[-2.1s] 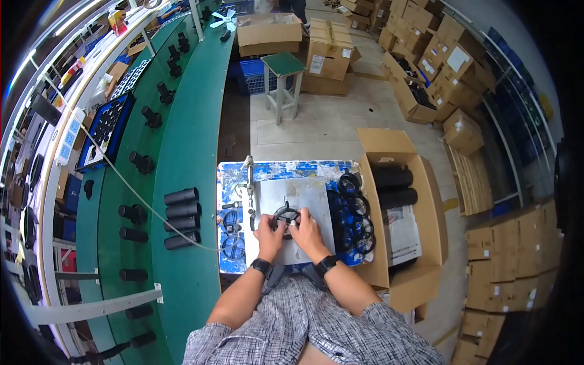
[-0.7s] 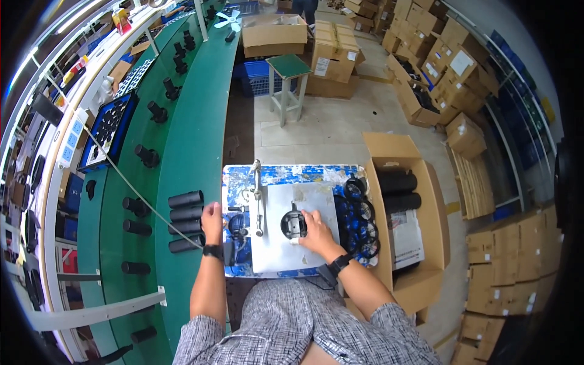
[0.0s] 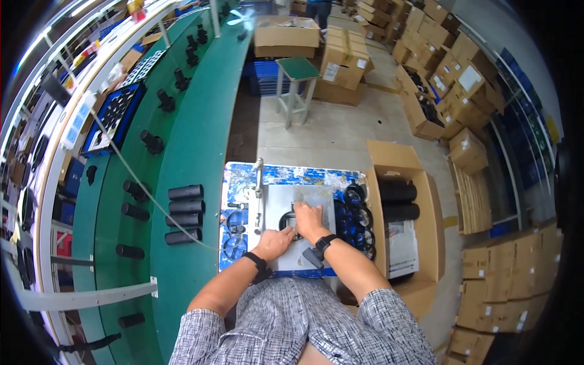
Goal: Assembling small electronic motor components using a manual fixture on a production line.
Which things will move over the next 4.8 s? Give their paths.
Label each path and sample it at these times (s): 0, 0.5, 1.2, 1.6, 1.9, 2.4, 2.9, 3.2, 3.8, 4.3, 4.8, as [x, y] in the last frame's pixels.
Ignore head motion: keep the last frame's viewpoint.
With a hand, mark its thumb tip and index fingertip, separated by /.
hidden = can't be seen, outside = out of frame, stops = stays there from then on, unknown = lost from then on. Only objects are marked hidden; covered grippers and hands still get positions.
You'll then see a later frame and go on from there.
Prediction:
black spoked plastic ring: [291, 225] [294, 226] [294, 226] [294, 226] [294, 226] [294, 226] [294, 226] [294, 226] [293, 227] [208, 216] [130, 201]
black cylindrical tube: [135, 212] [135, 212] [137, 199] [263, 250] [335, 215] [302, 223] [298, 222] [299, 223] [298, 224] [214, 253] [121, 193]
left hand: [292, 240]/[291, 237] [238, 235]/[241, 228] [134, 203]/[135, 193] [252, 259]/[272, 242] [273, 256]/[276, 245] [274, 260]/[276, 250] [274, 260]/[278, 250] [272, 259]/[275, 250] [237, 211]/[236, 204] [223, 275]/[203, 255] [135, 196]/[126, 186]
right hand: [301, 220]/[300, 210] [314, 223]/[317, 213] [336, 255]/[337, 251] [265, 262]/[269, 232] [332, 212]/[333, 210] [297, 231]/[306, 218] [301, 234]/[303, 213] [296, 234]/[304, 212] [295, 234]/[303, 216] [232, 258]/[221, 233] [283, 251]/[287, 227]

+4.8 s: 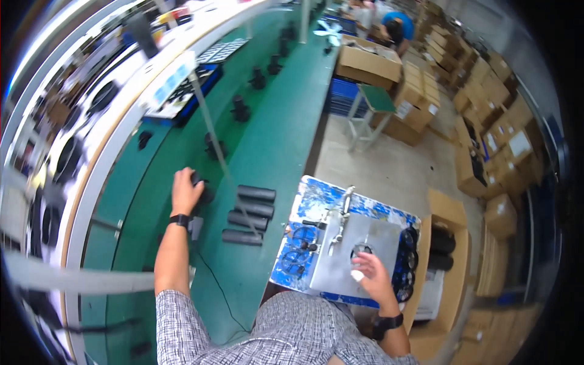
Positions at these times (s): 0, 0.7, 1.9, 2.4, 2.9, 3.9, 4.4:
black spoked plastic ring: [204, 194] [270, 188] stops
black cylindrical tube: [198, 183] [264, 180] stops
black spoked plastic ring: hidden [406, 275] [384, 280] [356, 273] [356, 256] stops
left hand: [199, 185]/[191, 173] [188, 191]/[179, 178] [380, 275]/[380, 266] [355, 274]/[353, 261] [351, 259]/[346, 247] [354, 253]/[352, 242] [351, 251]/[350, 239]
right hand: [353, 277]/[360, 255] [403, 275]/[405, 270] [391, 282]/[394, 267] [363, 277]/[373, 265] [359, 263]/[371, 254] [361, 258]/[373, 250] [361, 256]/[371, 246]

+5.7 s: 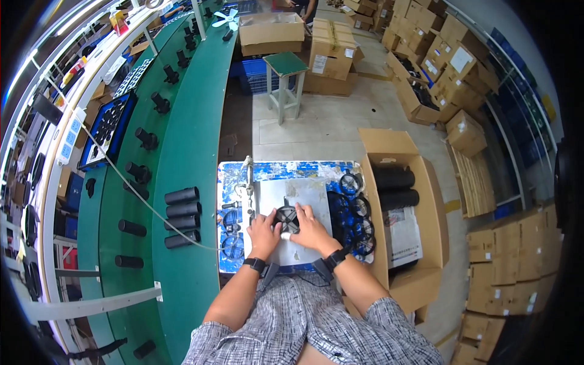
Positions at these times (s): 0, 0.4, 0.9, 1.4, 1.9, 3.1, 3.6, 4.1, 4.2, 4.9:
black cylindrical tube: [136, 189] [136, 189] [136, 189] [136, 189] [136, 189] [95, 188] [229, 252] [312, 208] [302, 214] [285, 220]
left hand: [279, 225]/[275, 213] [223, 216]/[221, 213] [231, 209]/[233, 209] [286, 233]/[286, 230] [286, 238]/[289, 226] [122, 185]/[117, 177] [254, 236]/[239, 216] [268, 255]/[268, 249] [268, 256]/[268, 250] unknown
right hand: [292, 232]/[296, 206] [291, 236]/[296, 205] [296, 233]/[300, 206] [295, 212]/[294, 202] [299, 215]/[299, 203] [335, 244]/[335, 237] [260, 248]/[263, 222] [306, 212]/[310, 203] [297, 222]/[301, 209] [295, 226]/[297, 210]

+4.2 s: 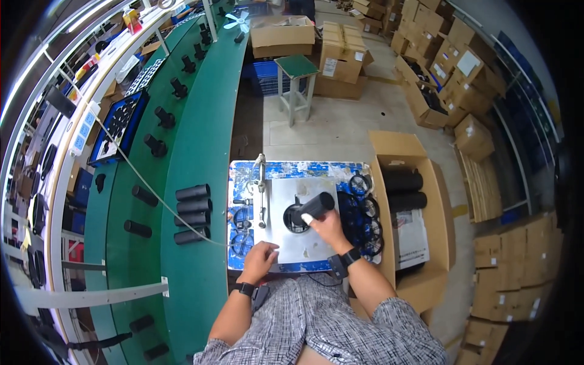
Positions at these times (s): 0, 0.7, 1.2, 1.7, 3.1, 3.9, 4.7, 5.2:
black spoked plastic ring: [297, 218] [297, 218] [297, 218] [296, 219] hidden [142, 238] [141, 224] [141, 224]
black cylindrical tube: [312, 209] [301, 215] [301, 214] [300, 214] [239, 257] [134, 235] [132, 222] [132, 222]
pair of black cylindrical tubes: [141, 212] [141, 212] [141, 212] [141, 212] [141, 212] [141, 212] [155, 245] [164, 265]
right hand: [306, 220]/[310, 208] [303, 225]/[306, 209] [304, 227]/[307, 208] [301, 224]/[306, 206] [245, 266]/[233, 236] [350, 252]/[350, 244] [371, 318]/[372, 311] [365, 301]/[361, 297]

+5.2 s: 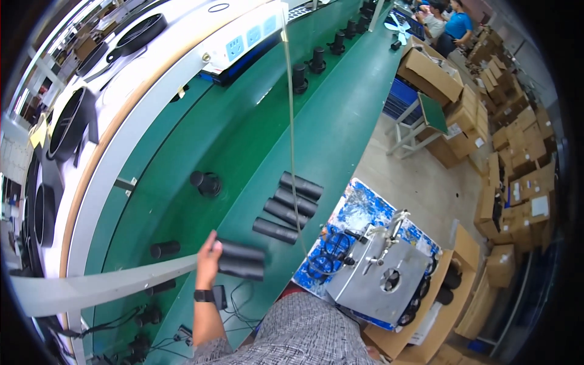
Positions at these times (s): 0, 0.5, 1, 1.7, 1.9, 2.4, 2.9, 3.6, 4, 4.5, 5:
pair of black cylindrical tubes: [240, 260] [268, 252] stops
black spoked plastic ring: [431, 265] [431, 265] [431, 265] [425, 265] [423, 260] [434, 304] [410, 319] [386, 297] [381, 288] [383, 273] [384, 276]
left hand: [220, 245]/[214, 232] [240, 237]/[228, 235] outside/[459, 360] unknown
right hand: [362, 353]/[362, 348] [365, 345]/[367, 343] [389, 328]/[390, 325] [422, 263]/[425, 257] [421, 259]/[426, 254] [444, 305]/[438, 298] [412, 320]/[414, 318] [390, 303]/[402, 290] [384, 294]/[398, 285] [388, 279]/[398, 271] [386, 283]/[400, 267]

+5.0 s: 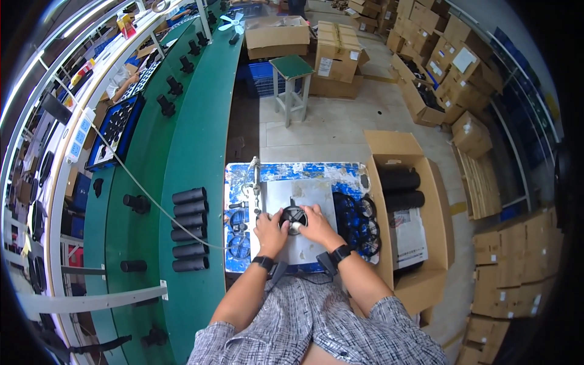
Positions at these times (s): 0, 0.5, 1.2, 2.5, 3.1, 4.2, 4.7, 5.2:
black cylindrical tube: [133, 266] [133, 266] [133, 266] [124, 251] [137, 243] [289, 216] stops
left hand: [285, 225]/[281, 214] [226, 203]/[234, 208] [291, 233]/[292, 228] [131, 253]/[123, 242] [180, 234]/[171, 217] [273, 256]/[275, 248] unknown
right hand: [299, 225]/[302, 204] [292, 236]/[305, 207] [300, 217]/[303, 205] [344, 243]/[344, 238] [271, 249]/[270, 231] [298, 224]/[299, 205] [297, 226]/[298, 208] [301, 229]/[302, 206]

